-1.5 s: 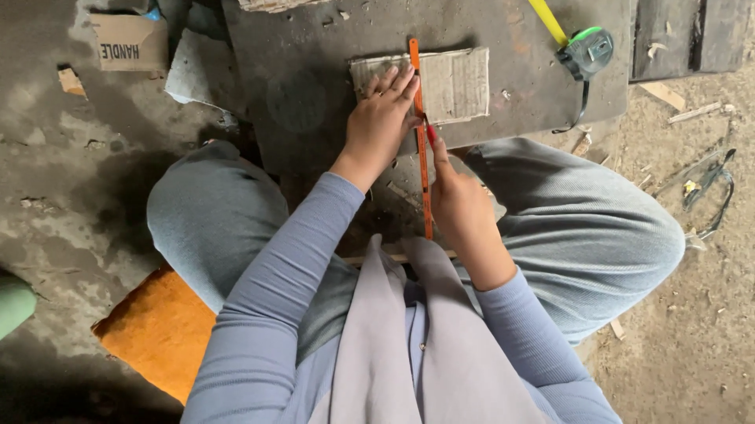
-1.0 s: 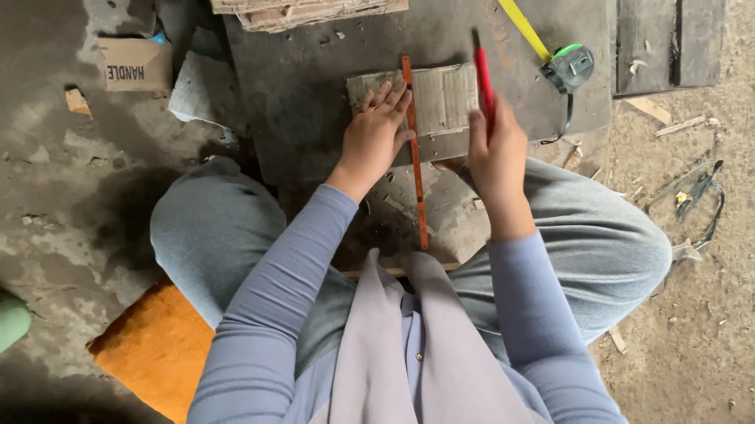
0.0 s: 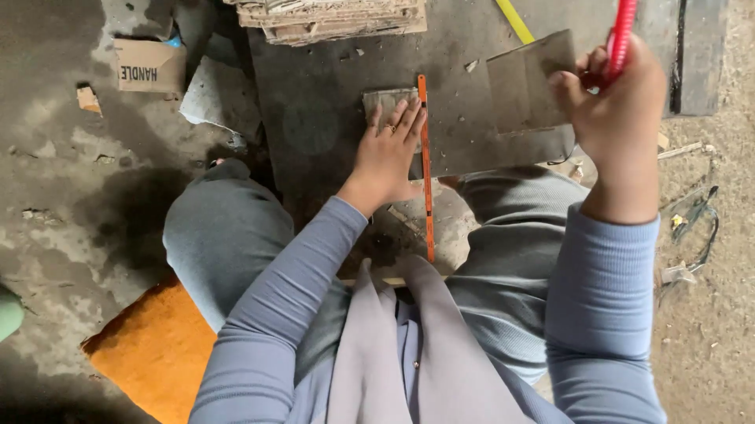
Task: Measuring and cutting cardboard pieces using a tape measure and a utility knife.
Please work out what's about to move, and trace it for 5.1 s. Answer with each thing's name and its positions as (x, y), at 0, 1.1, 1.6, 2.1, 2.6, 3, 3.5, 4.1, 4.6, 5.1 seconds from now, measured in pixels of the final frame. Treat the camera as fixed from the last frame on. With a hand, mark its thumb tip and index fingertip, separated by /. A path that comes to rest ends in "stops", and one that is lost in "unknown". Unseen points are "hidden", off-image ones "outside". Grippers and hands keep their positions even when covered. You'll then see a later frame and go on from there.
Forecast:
orange hacksaw blade: (426, 168) (375, 181) (358, 169) (361, 166) (359, 150) (344, 156) (295, 175) (406, 151) (410, 142) (400, 138)
red utility knife: (622, 33) (499, 50) (431, 76) outside outside outside (557, 146) (508, 129) (467, 179) (438, 177)
small square cardboard piece: (531, 82) (440, 110) (404, 116) (509, 30) hidden hidden hidden hidden hidden hidden
creased cardboard sheet with ring stains: hidden hidden hidden outside outside outside (424, 109) (404, 114) stops
left hand: (433, 185)/(425, 109) (390, 172)/(404, 162) (365, 163)/(371, 153) (368, 161)/(377, 147) (365, 145)/(376, 136) (349, 151)/(366, 150) (309, 171)/(330, 159) (411, 148)/(430, 141) (405, 155)/(429, 136) (395, 161)/(420, 116)
right hand: (560, 78)/(589, 77) (465, 107)/(482, 99) (425, 123)/(444, 112) (530, 50)/(546, 45) unknown

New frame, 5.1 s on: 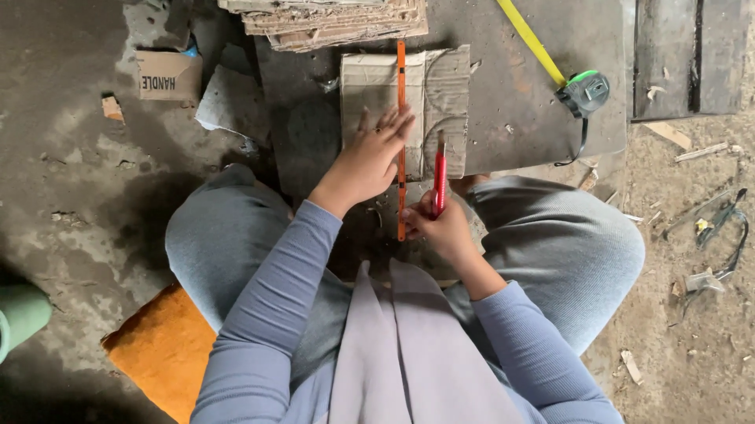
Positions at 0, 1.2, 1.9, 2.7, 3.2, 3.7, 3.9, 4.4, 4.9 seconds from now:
red utility knife: (440, 179) (585, 91) (494, 94) (484, 105) (489, 99) (598, 73) (590, 69) (429, 108) (383, 90)
green and black tape measure: (583, 93) (550, 117) (494, 116) (490, 124) (489, 123) (560, 104) stops
left hand: (395, 163)/(420, 117) (405, 179)/(404, 146) (416, 201)/(402, 147) (399, 181)/(403, 144) (396, 179)/(403, 146) (400, 187)/(405, 146) (401, 188)/(404, 145) (405, 192)/(405, 146) (398, 172)/(395, 149)
right hand: (405, 213)/(424, 213) (544, 134)/(568, 109) (501, 127)/(504, 98) (499, 137)/(499, 110) (498, 134)/(503, 111) (558, 104)/(582, 99) (563, 95)/(579, 90) (420, 137)/(419, 126) (396, 113)/(406, 112)

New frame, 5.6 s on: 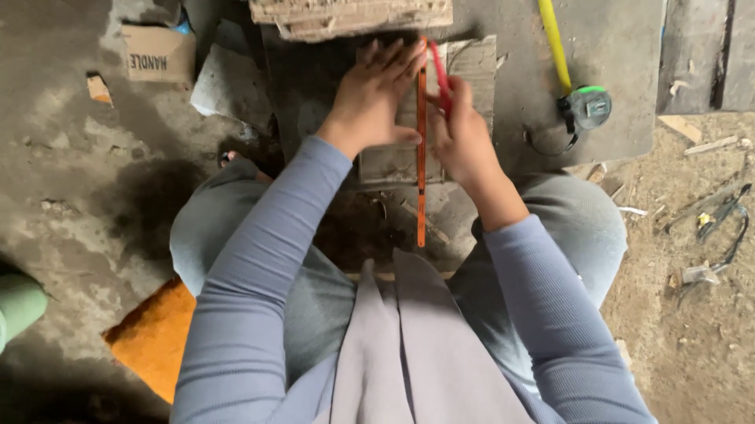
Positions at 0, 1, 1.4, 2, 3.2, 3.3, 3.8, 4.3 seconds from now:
orange hacksaw blade: (421, 141) (430, 142) (431, 142) (431, 143) (442, 159) (445, 156) (429, 155) (415, 146)
red utility knife: (441, 78) (431, 73) (431, 68) (431, 74) (475, 185) (506, 171) (462, 165) (453, 147)
left hand: (419, 140)/(424, 53) (432, 134)/(423, 55) (430, 133)/(425, 50) (427, 138)/(422, 53) (444, 150)/(434, 62) (451, 145)/(431, 63) (440, 146)/(424, 61) (417, 128)/(416, 108)
right hand: (433, 111)/(442, 92) (441, 129)/(437, 67) (444, 122)/(438, 65) (441, 122)/(435, 68) (480, 214)/(477, 172) (505, 207)/(508, 159) (465, 188)/(479, 154) (454, 180)/(468, 144)

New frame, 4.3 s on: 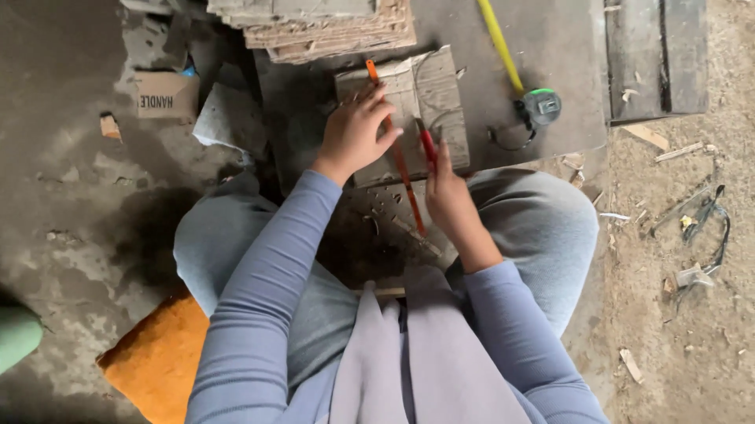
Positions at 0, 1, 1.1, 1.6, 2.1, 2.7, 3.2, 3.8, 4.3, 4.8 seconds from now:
red utility knife: (428, 146) (393, 73) (393, 78) (405, 120) (398, 97) (412, 146) (404, 109) (408, 123) (411, 140) (419, 149)
left hand: (395, 133)/(393, 115) (389, 127)/(385, 87) (391, 128)/(384, 87) (394, 135)/(386, 85) (393, 134)/(387, 90) stops
right hand: (431, 175)/(441, 144) (405, 111)/(394, 67) (407, 113)/(394, 71) (421, 143)/(401, 101) (408, 130)/(402, 87) (416, 181)/(413, 135) (408, 145)/(404, 103) (413, 166)/(405, 127) (424, 178)/(409, 139) (426, 191)/(417, 141)

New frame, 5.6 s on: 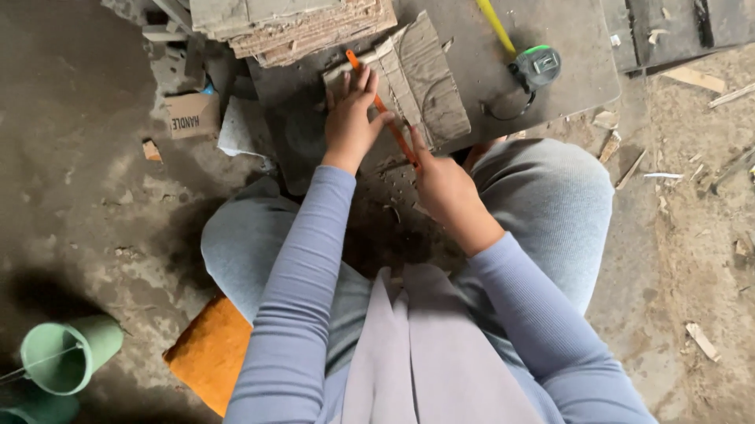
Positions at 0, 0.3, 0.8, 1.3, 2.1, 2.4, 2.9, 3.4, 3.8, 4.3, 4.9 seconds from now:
orange hacksaw blade: (393, 130) (394, 129) (388, 130) (368, 116) (352, 127) (357, 128) (351, 128) (357, 122) (362, 126) (345, 137) (311, 148)
red utility knife: (415, 139) (428, 162) (424, 83) (383, 73) (372, 58) (371, 61) (376, 85) (396, 137) (426, 114) (422, 62) (429, 61)
left hand: (390, 113)/(375, 72) (392, 114)/(375, 73) (410, 182)/(420, 141) (403, 144)/(402, 125) (380, 149)/(377, 145) (375, 144)/(379, 144) (379, 147)/(375, 146) (388, 150)/(392, 132) (392, 152)/(394, 136) (375, 139)/(370, 135) (374, 159)/(357, 117)
right hand: (425, 177)/(413, 129) (441, 195)/(431, 149) (435, 107)/(435, 101) (398, 116)/(389, 65) (385, 96)/(377, 53) (386, 97)/(374, 52) (389, 121)/(378, 83) (413, 170)/(399, 135) (430, 139)/(423, 106) (433, 79)/(425, 79) (436, 87)/(432, 85)

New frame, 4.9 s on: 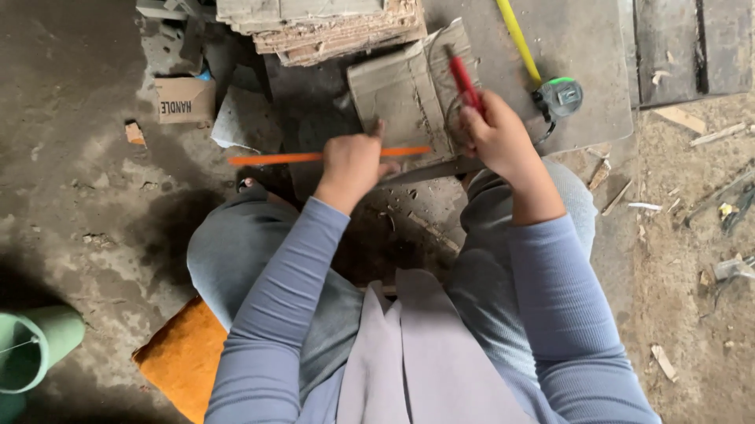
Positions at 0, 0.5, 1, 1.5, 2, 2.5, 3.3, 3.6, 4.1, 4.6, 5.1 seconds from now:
orange hacksaw blade: (330, 157) (317, 172) (320, 162) (323, 170) (322, 167) (344, 130) (341, 149) (340, 145) (342, 148) stops
red utility knife: (464, 82) (450, 105) (406, 109) (406, 116) (420, 155) (425, 136) (410, 139) (408, 143) (415, 139) (414, 141) (396, 99)
creased cardboard sheet with ring stains: (416, 100) (402, 108) (399, 106) (393, 109) stops
left hand: (394, 174)/(380, 129) (386, 183)/(357, 150) (381, 182)/(375, 137) (386, 184)/(374, 139) (384, 183)/(378, 133) (388, 160)/(390, 146) (397, 169)/(393, 127) (393, 167)/(391, 128) (391, 171)/(392, 128) (393, 167)/(392, 125) (396, 166)/(391, 127)
right hand: (468, 110)/(463, 106) (456, 117)/(455, 113) (418, 140)/(416, 109) (422, 149)/(403, 111) (439, 191)/(422, 156) (442, 168)/(426, 132) (422, 175)/(415, 135) (420, 186)/(409, 141) (424, 178)/(412, 135) (426, 177)/(421, 138) (406, 131)/(399, 95)

